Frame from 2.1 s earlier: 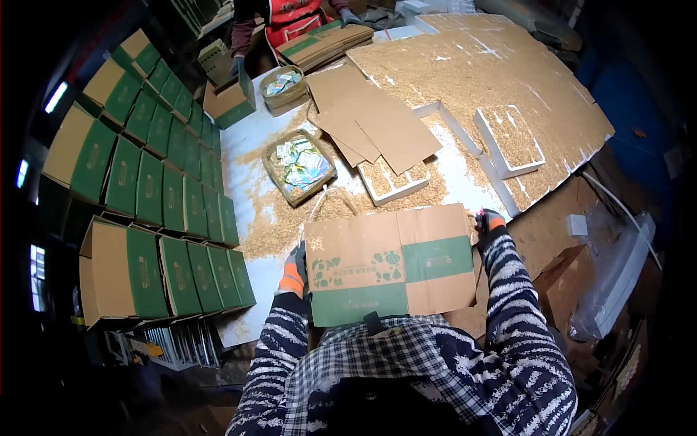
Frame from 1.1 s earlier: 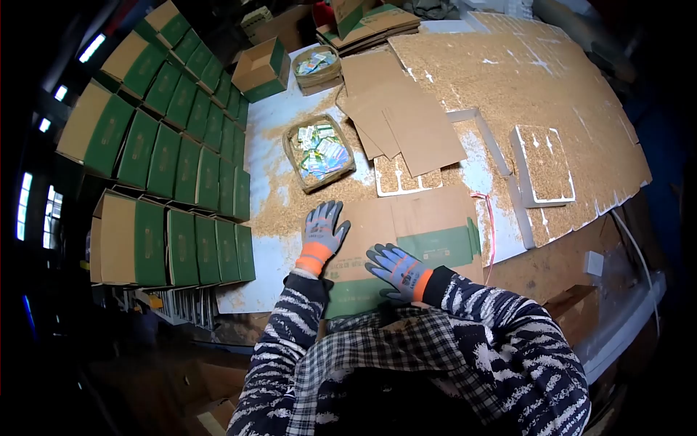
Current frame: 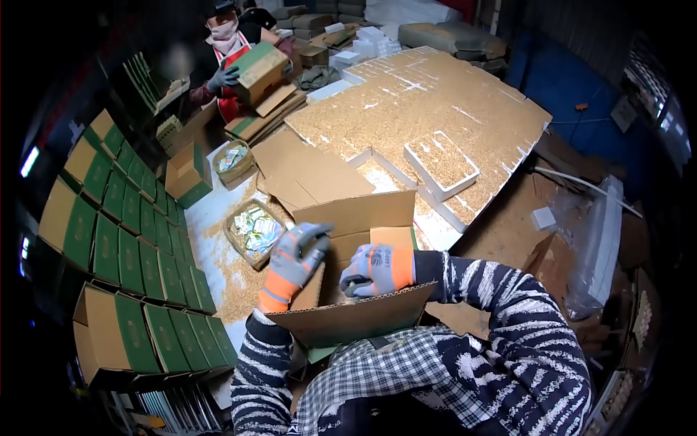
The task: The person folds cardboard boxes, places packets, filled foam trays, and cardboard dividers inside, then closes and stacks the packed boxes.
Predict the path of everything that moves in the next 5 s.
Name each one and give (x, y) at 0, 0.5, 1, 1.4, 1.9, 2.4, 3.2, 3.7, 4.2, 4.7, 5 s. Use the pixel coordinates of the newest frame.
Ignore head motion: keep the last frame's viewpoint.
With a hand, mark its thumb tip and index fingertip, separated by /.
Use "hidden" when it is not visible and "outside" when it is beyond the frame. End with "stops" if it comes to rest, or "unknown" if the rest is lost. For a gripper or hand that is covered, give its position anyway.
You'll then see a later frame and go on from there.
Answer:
green and brown cardboard box: (354, 267) (367, 243) (343, 244) (360, 236) (343, 250) (359, 264) (349, 258) (349, 258) (349, 258) (346, 252) (339, 263)
filled white foam tray: (441, 163) (441, 163) (441, 163) (438, 158) (404, 140) (326, 245) (350, 264) (350, 264) hidden hidden hidden
cardboard divider sheet: (323, 180) (323, 180) (323, 180) (323, 180) (323, 180) (323, 180) (323, 180) (349, 151) (343, 260) (349, 259) (349, 259)
small colorful packet: hidden hidden hidden hidden hidden hidden hidden (250, 248) (278, 232) (338, 284) (338, 284)
left hand: (324, 244)/(326, 230) (264, 265)/(257, 251) (353, 293)/(345, 270) (323, 250)/(313, 228) (289, 254)/(271, 250) (292, 277)/(266, 261) (260, 264)/(248, 261) (251, 246)/(247, 247) (276, 247)/(272, 238) (314, 296)/(296, 287) (318, 292)/(302, 293)
right hand: (354, 290)/(352, 284) (378, 244)/(348, 226) (393, 260)/(388, 262) (444, 170)/(476, 168) (446, 149)/(444, 125) (344, 217)/(329, 176) (348, 160)/(341, 140) (378, 162)/(378, 150) (386, 249)/(377, 257) (382, 215)/(368, 197) (366, 242)/(355, 208)

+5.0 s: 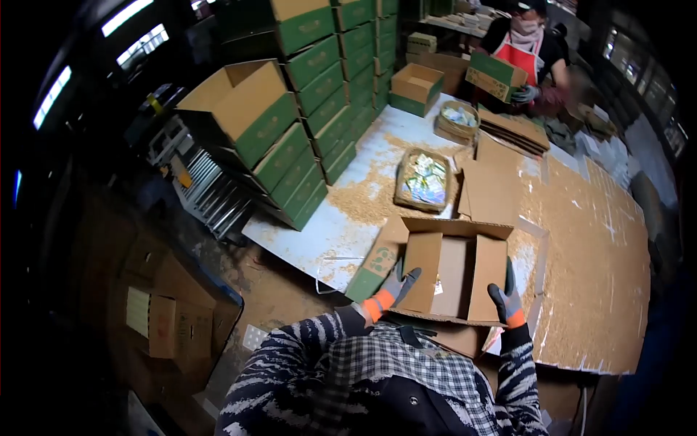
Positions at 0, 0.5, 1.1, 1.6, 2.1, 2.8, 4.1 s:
green and brown cardboard box: (454, 272) (315, 54) (229, 88) stops
green and brown cardboard box: (379, 262) (379, 262) (379, 262) (434, 292) (477, 295) (480, 294) (463, 281)
filled white foam tray: hidden hidden hidden (561, 338) (561, 338) (561, 338) (562, 321)
left hand: (419, 270)/(407, 255) (167, 123)/(162, 114) (202, 151)/(181, 147) (430, 264)/(434, 239) (464, 260)/(465, 242) (467, 253)/(478, 246) (443, 240)/(445, 216)
right hand: (489, 286)/(507, 258) (386, 86)/(416, 64) (302, 123)/(318, 96) (415, 312)/(432, 284) (497, 325)/(513, 315) (474, 324)/(480, 286) (557, 357)/(573, 351)

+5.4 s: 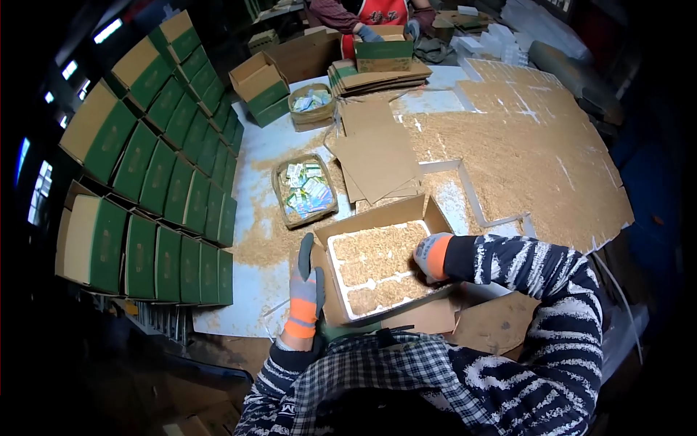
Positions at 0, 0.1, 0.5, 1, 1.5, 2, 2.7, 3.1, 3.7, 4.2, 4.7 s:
green and brown cardboard box: (383, 262) (387, 264) (389, 271) (389, 271) (389, 271) (389, 271) (396, 267) (388, 268) (166, 133) (59, 232) (66, 224)
green and brown cardboard box: hidden hidden hidden hidden (310, 310) (310, 310) (310, 310) (310, 310) (310, 310) (310, 310) (333, 307)
cardboard divider sheet: (379, 161) (379, 161) (380, 164) (382, 168) (358, 238) (393, 273) (400, 280) (392, 276) (392, 276) hidden hidden
small colorful packet: hidden hidden hidden (312, 193) (265, 221) (377, 299) (404, 272) (404, 272) (404, 272) hidden hidden
left hand: (317, 269)/(308, 240) (318, 268)/(307, 239) (311, 204)/(307, 197) (315, 197)/(314, 197) (272, 233)/(268, 221) (371, 290)/(372, 283) (370, 303)/(385, 281) (365, 287)/(341, 269) (72, 321)/(61, 311) (74, 275)/(72, 269) (266, 313)/(246, 289)
right hand: (428, 273)/(430, 266) (409, 234)/(411, 228) (398, 180)/(411, 156) (402, 190)/(418, 175) (433, 243)/(422, 244) (440, 289)/(419, 278) (459, 244)/(458, 214) (427, 272)/(432, 244) (251, 171)/(245, 137) (56, 231)/(88, 200) (327, 273)/(333, 237)

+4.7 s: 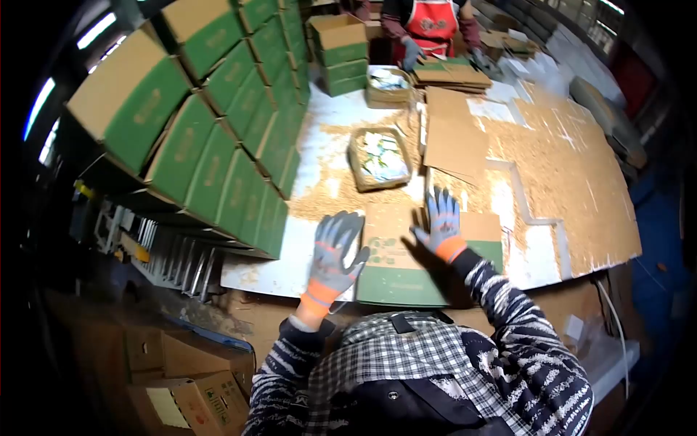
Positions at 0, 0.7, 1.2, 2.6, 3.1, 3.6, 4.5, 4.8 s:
green and brown cardboard box: (427, 256) (520, 234) (519, 242) (496, 227) (470, 231) (466, 265) (463, 240) (463, 240)
filled white foam tray: (541, 191) (541, 191) (541, 191) (540, 191) (552, 187) (486, 214) (455, 248) (455, 248)
left hand: (365, 252)/(358, 220) (481, 231)/(470, 207) (495, 226)/(504, 213) (463, 230)/(467, 222) (429, 209)/(410, 189) (421, 220)/(404, 194) (405, 192)/(395, 183) (392, 165)/(387, 158)
right hand: (413, 230)/(426, 196) (518, 238)/(526, 218) (494, 275)/(491, 259) (534, 201)/(544, 219) (566, 222)/(572, 208) (529, 217)/(527, 179) (461, 162)/(484, 152) (483, 172)/(494, 162)

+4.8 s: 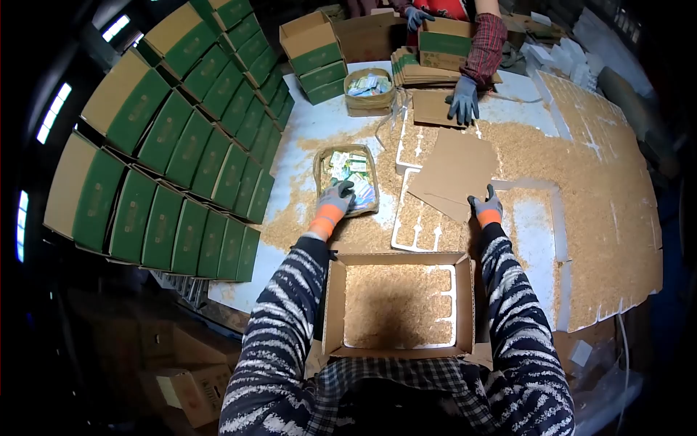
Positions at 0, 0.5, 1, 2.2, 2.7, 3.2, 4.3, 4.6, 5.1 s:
green and brown cardboard box: (399, 305) (399, 305) (385, 328) (266, 260) (261, 264) stops
green and brown cardboard box: (464, 349) (464, 349) (464, 349) (464, 349) (388, 328) (408, 362) (440, 358) (357, 317) (398, 350)
cardboard divider sheet: (455, 174) (438, 201) (264, 261) stops
small colorful packet: hidden (344, 189) (359, 329) (252, 270) stops
left hand: (353, 194)/(350, 184) (348, 191)/(344, 186) (352, 321)/(364, 313) (344, 320)/(330, 299) (375, 291)/(370, 264) (380, 317)/(380, 278) (316, 267)/(320, 247) (337, 304)/(339, 268) (338, 334)/(348, 321)
right hand: (472, 199)/(490, 184) (489, 278)/(476, 269) (463, 328)/(445, 298) (293, 261)/(307, 244) (378, 355)/(385, 326) (443, 324)/(465, 299) (450, 353)/(456, 318) (383, 324)/(390, 298) (448, 245)/(467, 236)

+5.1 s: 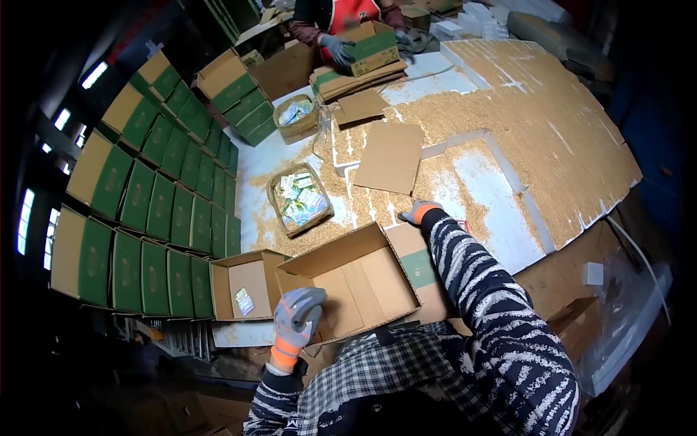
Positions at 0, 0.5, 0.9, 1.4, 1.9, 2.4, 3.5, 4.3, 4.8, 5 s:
green and brown cardboard box: (348, 283) (346, 284) (343, 291) (365, 301) (365, 277) (361, 270) (355, 283) (377, 270) (355, 280) (364, 266)
filled white foam tray: (381, 205) (367, 190) (393, 172) (380, 284) (362, 288) (333, 266) (333, 266) hidden hidden hidden
cardboard divider sheet: (389, 157) (389, 157) (389, 157) (389, 157) (389, 157) (389, 157) (330, 225) (352, 288) stops
small colorful packet: hidden hidden hidden hidden hidden hidden (297, 201) (363, 281) stops
left hand: (318, 310)/(321, 295) (301, 293)/(282, 271) (297, 298)/(283, 273) (310, 241)/(311, 225) (316, 274)/(307, 243) (321, 273)/(309, 246) (300, 204)/(299, 200) (319, 287)/(323, 275) (295, 297)/(311, 282) (228, 332)/(213, 318)
right hand: (401, 216)/(417, 204) (386, 193)/(399, 176) (425, 170)/(427, 154) (454, 205)/(426, 188) (391, 236)/(381, 235) (322, 166)/(307, 152) (396, 244)/(376, 246) (420, 272)/(427, 241) (399, 274)/(416, 233) (411, 263)/(413, 236)

